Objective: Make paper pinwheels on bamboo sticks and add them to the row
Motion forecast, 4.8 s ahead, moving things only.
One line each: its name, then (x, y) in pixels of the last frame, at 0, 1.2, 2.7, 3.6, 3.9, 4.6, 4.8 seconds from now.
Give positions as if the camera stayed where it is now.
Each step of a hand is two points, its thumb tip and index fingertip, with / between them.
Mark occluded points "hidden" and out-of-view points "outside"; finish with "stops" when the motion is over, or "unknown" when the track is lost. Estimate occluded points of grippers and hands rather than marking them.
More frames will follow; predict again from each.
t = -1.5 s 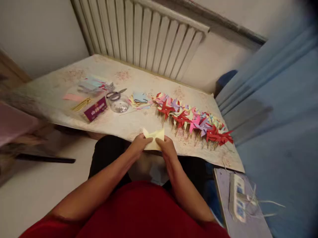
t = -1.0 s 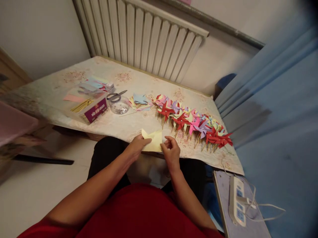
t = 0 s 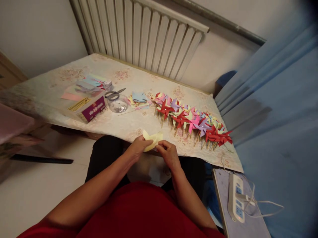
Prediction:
pale yellow pinwheel paper: (153, 140) (151, 141) (151, 141) (150, 141) (150, 141) (156, 148) (155, 150)
left hand: (155, 142)/(156, 138) (155, 143)/(155, 139) (155, 142)/(155, 139) (153, 143)/(154, 140) (153, 143)/(155, 140) (154, 149)/(155, 148) (153, 152)/(154, 151)
right hand: (156, 146)/(155, 148) (157, 145)/(158, 147) (157, 144)/(157, 147) (155, 144)/(156, 146) (154, 144)/(155, 146) (160, 144)/(159, 137) (156, 149)/(155, 149)

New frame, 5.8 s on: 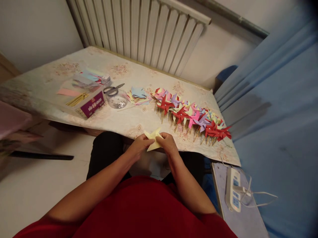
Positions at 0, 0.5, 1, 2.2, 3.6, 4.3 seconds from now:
right hand: (157, 137)/(157, 140) (155, 138)/(154, 139) (157, 138)/(157, 134) (155, 144)/(155, 143) (156, 140)/(158, 142) (158, 136)/(157, 136)

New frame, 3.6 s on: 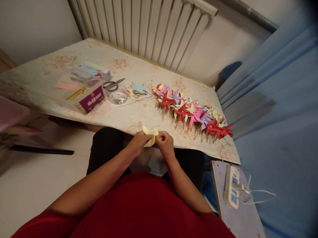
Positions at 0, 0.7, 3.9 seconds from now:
right hand: (157, 137)/(158, 139) (158, 133)/(157, 133) (126, 91)/(127, 93)

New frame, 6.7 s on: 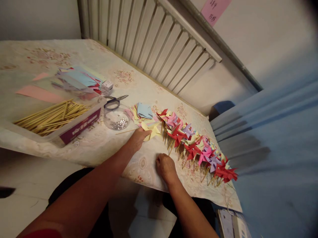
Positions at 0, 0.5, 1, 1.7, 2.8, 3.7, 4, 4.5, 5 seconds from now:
right hand: (159, 160)/(157, 161) (162, 143)/(161, 144) (156, 133)/(155, 134) (155, 133)/(154, 135) (156, 134)/(155, 136) (154, 133)/(154, 136) stops

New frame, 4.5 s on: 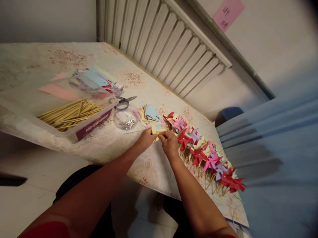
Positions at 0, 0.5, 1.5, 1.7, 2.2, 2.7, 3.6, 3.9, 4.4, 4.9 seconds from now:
right hand: (160, 135)/(160, 138) (160, 135)/(159, 137) (158, 133)/(160, 132) (158, 132)/(160, 130) (158, 134)/(161, 138) (158, 135)/(161, 138) (159, 135)/(161, 139) (159, 136)/(162, 140) stops

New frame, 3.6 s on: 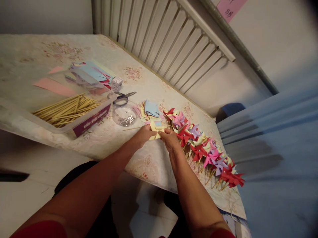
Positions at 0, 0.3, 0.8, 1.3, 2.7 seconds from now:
pale yellow pinwheel paper: (157, 130) (157, 130) (157, 131) (158, 132) (160, 135)
right hand: (159, 132)/(161, 135) (159, 132)/(162, 136) (160, 134)/(161, 137) (160, 134)/(161, 138) (159, 154)/(156, 153)

